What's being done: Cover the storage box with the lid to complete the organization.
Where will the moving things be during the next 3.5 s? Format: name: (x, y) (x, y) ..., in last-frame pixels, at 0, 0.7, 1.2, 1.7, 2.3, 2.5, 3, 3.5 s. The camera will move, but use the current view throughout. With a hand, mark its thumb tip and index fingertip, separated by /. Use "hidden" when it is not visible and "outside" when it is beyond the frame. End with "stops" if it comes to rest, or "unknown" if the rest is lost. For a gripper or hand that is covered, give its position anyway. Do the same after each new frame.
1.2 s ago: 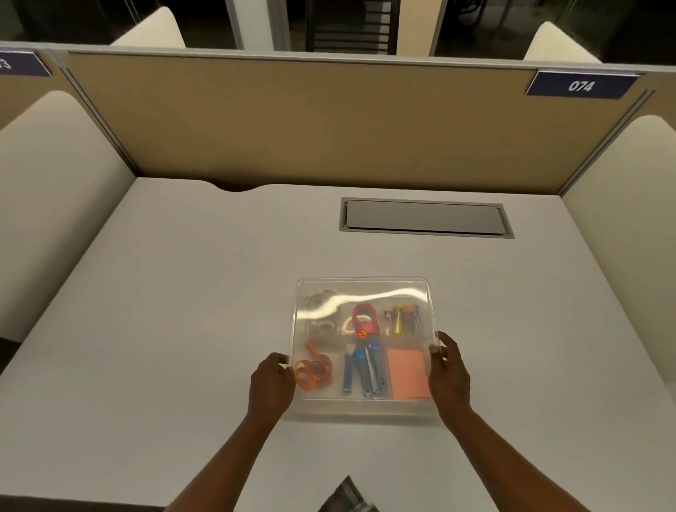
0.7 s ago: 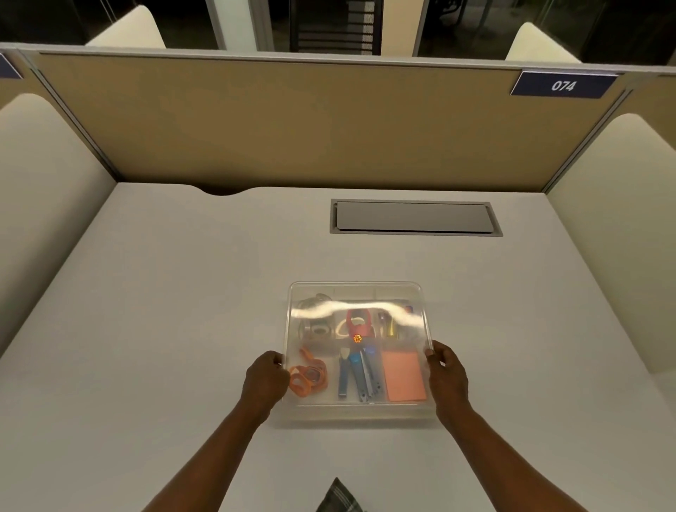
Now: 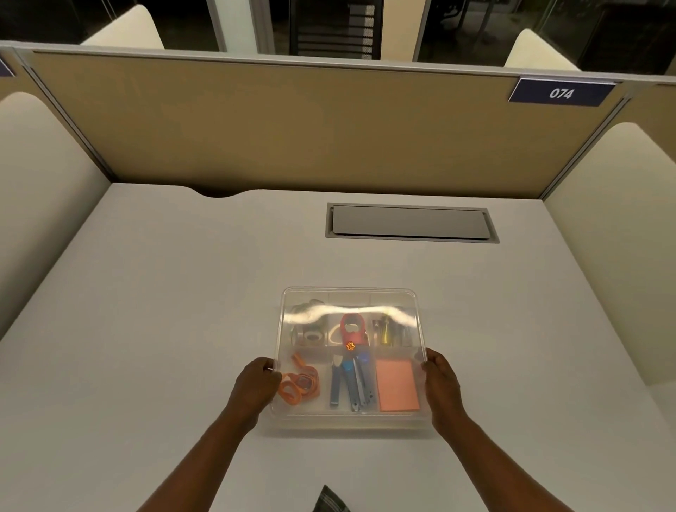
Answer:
clear plastic lid: (351, 349) (351, 350) (351, 350) (353, 345) (356, 349) (352, 348) (273, 329) (169, 316)
clear storage box of stationery: (350, 365) (350, 365) (350, 365) (350, 365) (350, 365) (352, 360) (283, 342) (187, 330)
left hand: (274, 376)/(281, 368) (286, 285)/(292, 301) (285, 286)/(292, 301) (315, 354)/(278, 340) (328, 364)/(278, 344) (284, 353)/(285, 365) (202, 331)/(204, 348) (93, 315)/(95, 333)
right hand: (428, 361)/(417, 355) (413, 287)/(408, 302) (410, 284)/(404, 301) (403, 356)/(425, 331) (406, 365)/(425, 341) (418, 356)/(411, 360) (342, 341)/(335, 340) (234, 330)/(233, 325)

